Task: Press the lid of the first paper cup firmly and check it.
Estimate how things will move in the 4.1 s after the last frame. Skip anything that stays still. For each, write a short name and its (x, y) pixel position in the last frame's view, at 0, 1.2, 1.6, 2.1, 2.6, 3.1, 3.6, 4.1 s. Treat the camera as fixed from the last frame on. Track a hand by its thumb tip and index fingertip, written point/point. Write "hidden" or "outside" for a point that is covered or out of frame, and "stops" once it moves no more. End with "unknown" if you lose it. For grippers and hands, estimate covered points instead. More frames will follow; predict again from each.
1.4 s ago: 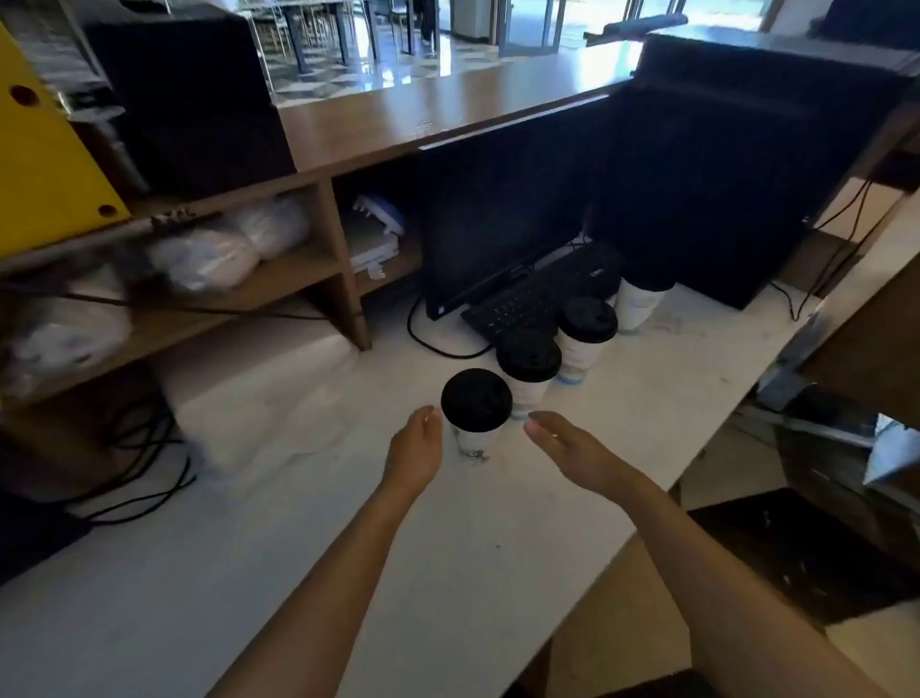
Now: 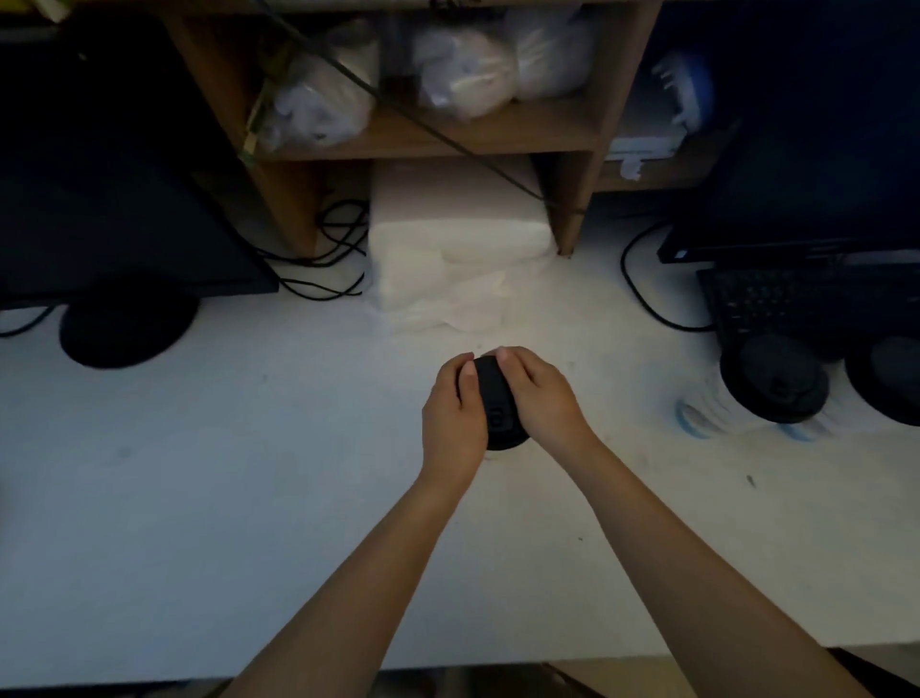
white paper cup with black lid: (496, 404) (537, 414) (536, 413) (536, 430) (541, 430) (541, 415) (530, 427) (537, 424)
left hand: (464, 360)/(472, 346) (530, 357)/(527, 334) (532, 359)/(529, 337) (590, 374)/(582, 334) (600, 387)/(585, 368) (581, 364)/(545, 333) (576, 349)/(556, 351) (588, 392)/(559, 362)
right hand: (501, 347)/(481, 358) (559, 369)/(529, 367) (557, 367)/(528, 366) (569, 451)/(562, 405) (508, 469)/(533, 397) (505, 457)/(541, 402) (488, 470)/(538, 410) (492, 460)/(534, 412)

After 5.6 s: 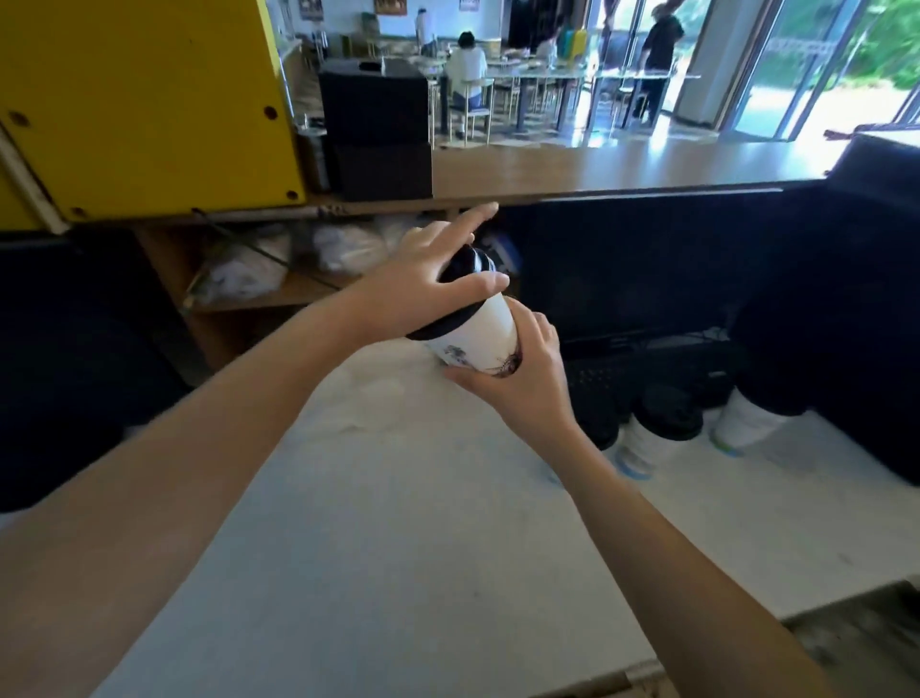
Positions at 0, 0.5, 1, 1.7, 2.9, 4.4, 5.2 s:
white paper cup with black lid: (470, 319) (487, 273) (520, 265) (539, 273) (549, 249) (548, 203) (540, 202)
left hand: (504, 273)/(495, 202) (480, 266)/(457, 198) (484, 306)/(460, 169) (521, 284)/(501, 195) (526, 282)/(478, 200) (543, 265)/(521, 212) (535, 253)/(491, 231)
right hand: (447, 370)/(490, 302) (486, 306)/(527, 230) (587, 249)/(557, 254) (604, 226)/(554, 269) (622, 241)/(564, 226) (547, 170)/(541, 159) (539, 150)/(569, 154)

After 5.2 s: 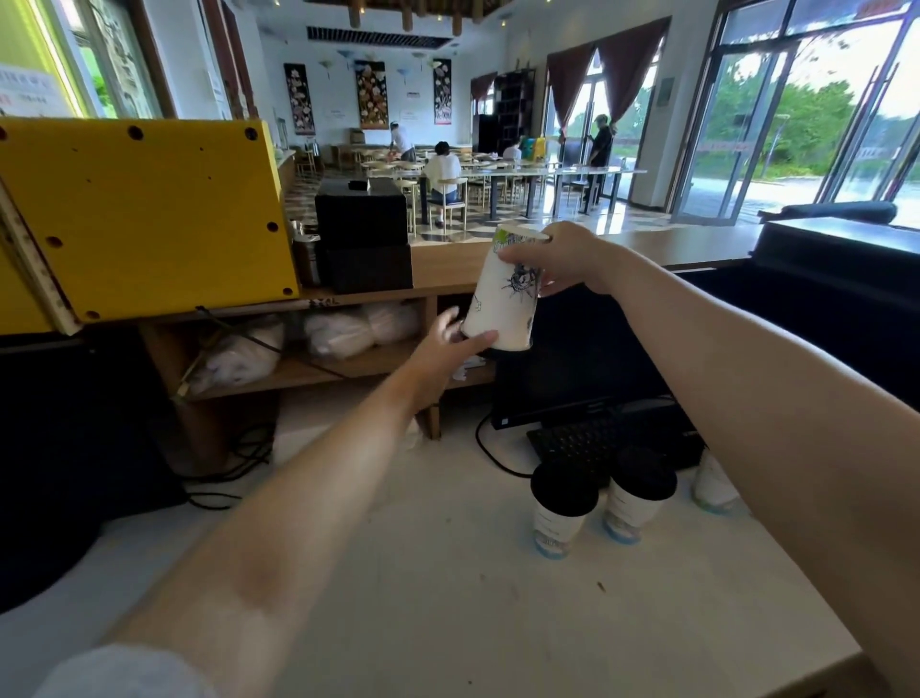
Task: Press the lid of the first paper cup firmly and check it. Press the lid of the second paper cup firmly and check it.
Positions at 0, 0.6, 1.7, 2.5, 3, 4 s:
white paper cup with black lid: (505, 291) (495, 271) (425, 301) (329, 517) (327, 527) (327, 528)
left hand: (502, 334)/(465, 315) (462, 256)/(467, 267) (426, 297)/(424, 273) (330, 538)/(320, 487) (323, 553)/(320, 498) (463, 518)/(458, 514)
right hand: (498, 252)/(525, 252) (529, 306)/(543, 282) (410, 335)/(437, 294) (320, 560)/(353, 502) (326, 569)/(353, 514) (520, 571)/(537, 550)

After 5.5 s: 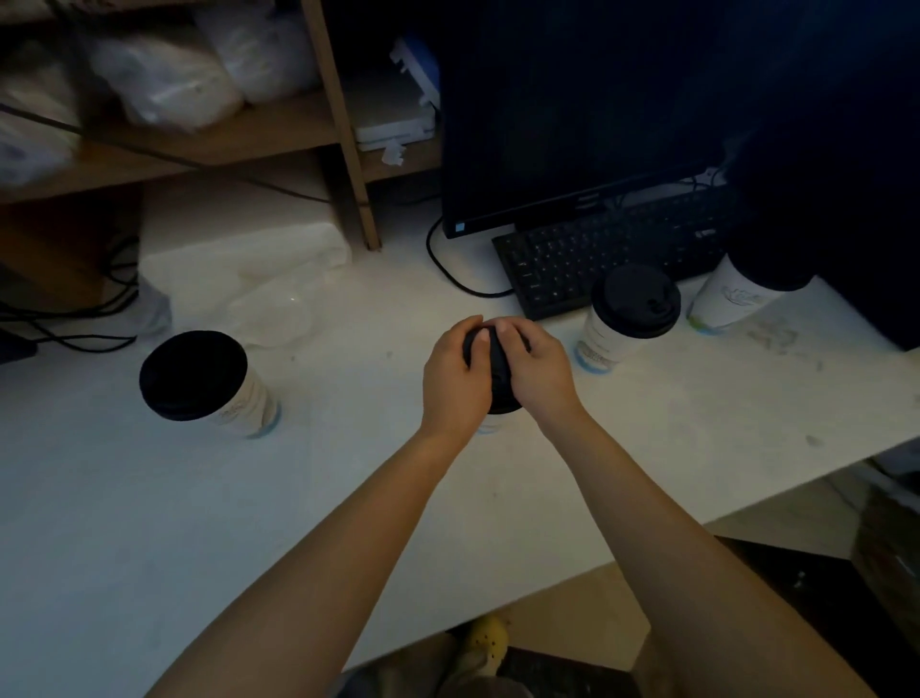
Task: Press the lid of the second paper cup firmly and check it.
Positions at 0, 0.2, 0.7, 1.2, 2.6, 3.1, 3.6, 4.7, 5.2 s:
white paper cup with black lid: (497, 376) (496, 376) (480, 393) (484, 386) (474, 400) (474, 397) (471, 408) (462, 408) (481, 367)
left hand: (478, 329)/(479, 312) (475, 324)/(480, 311) (505, 300)/(484, 289) (459, 327)/(470, 335) (521, 347)/(510, 343) (531, 339)/(527, 323) (522, 358)/(516, 352) (514, 342)/(498, 347) (565, 284)/(546, 278)
right hand: (502, 322)/(484, 324) (504, 321)/(484, 326) (521, 380)/(515, 382) (490, 337)/(473, 340) (464, 443)/(470, 386) (461, 445)/(474, 382) (460, 453)/(479, 383) (445, 454)/(463, 396) (452, 419)/(483, 358)

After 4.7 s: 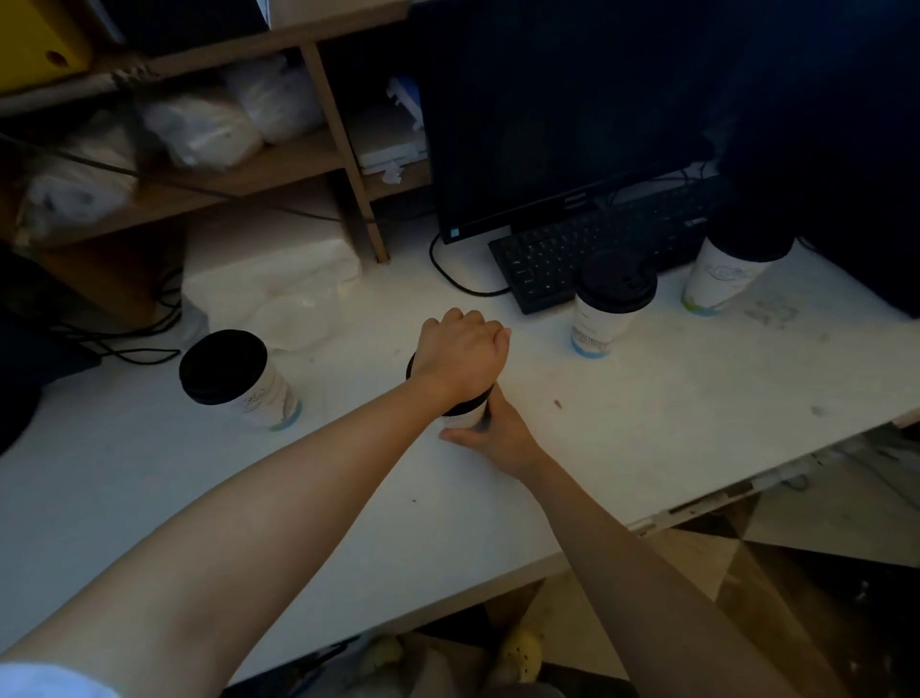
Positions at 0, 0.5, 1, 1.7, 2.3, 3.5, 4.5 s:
white paper cup with black lid: (460, 391) (464, 343) (460, 229) (437, 183) (434, 172) (478, 181) (482, 108)
left hand: (499, 323)/(490, 333) (525, 257)/(517, 258) (452, 174)/(436, 173) (370, 184)/(332, 44) (376, 194)/(325, 46) (382, 169)/(369, 33) (464, 223)/(443, 116)
right hand: (446, 434)/(462, 382) (441, 390)/(466, 335) (478, 270)/(505, 171) (492, 115)/(507, 121) (541, 62)/(492, 171) (554, 144)/(546, 112) (505, 60)/(493, 42)

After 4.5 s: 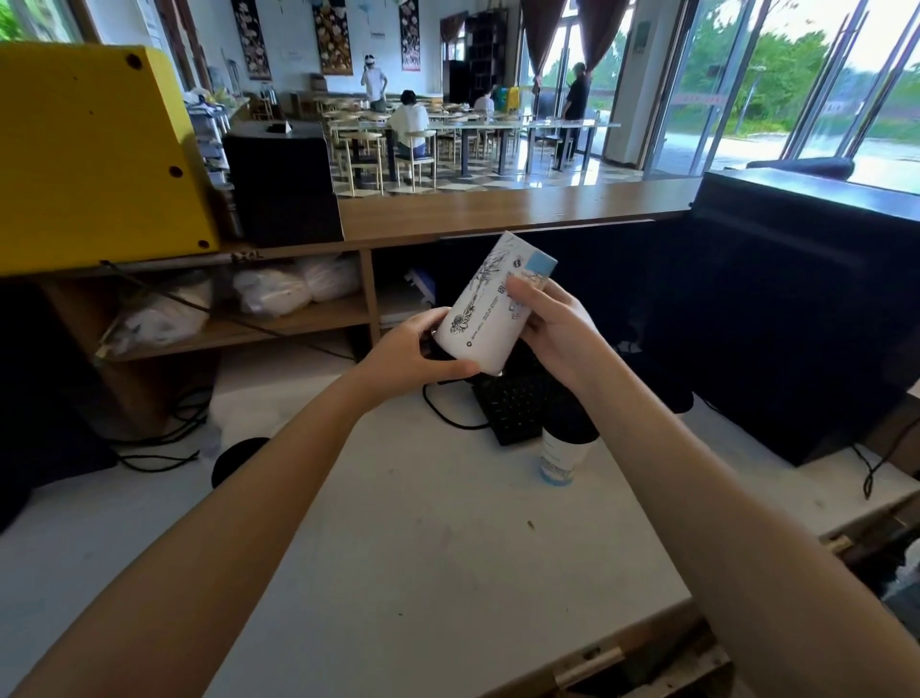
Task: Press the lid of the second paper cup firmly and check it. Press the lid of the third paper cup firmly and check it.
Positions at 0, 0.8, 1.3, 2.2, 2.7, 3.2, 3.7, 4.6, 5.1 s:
white paper cup with black lid: (492, 307) (483, 274) (479, 263) (464, 245) (419, 261) (367, 430) (351, 459) stops
left hand: (478, 367)/(466, 306) (478, 331)/(475, 294) (472, 310)/(447, 288) (465, 224)/(451, 197) (417, 267)/(416, 247) (377, 445)/(354, 421) (362, 474)/(336, 453) (480, 459)/(481, 469) (556, 384)/(553, 387)
right hand: (507, 287)/(499, 276) (468, 262)/(481, 241) (473, 250)/(485, 234) (461, 300)/(473, 269) (406, 309)/(429, 268) (365, 476)/(379, 431) (359, 497)/(364, 458) (541, 490)/(551, 490) (590, 385)/(578, 397)

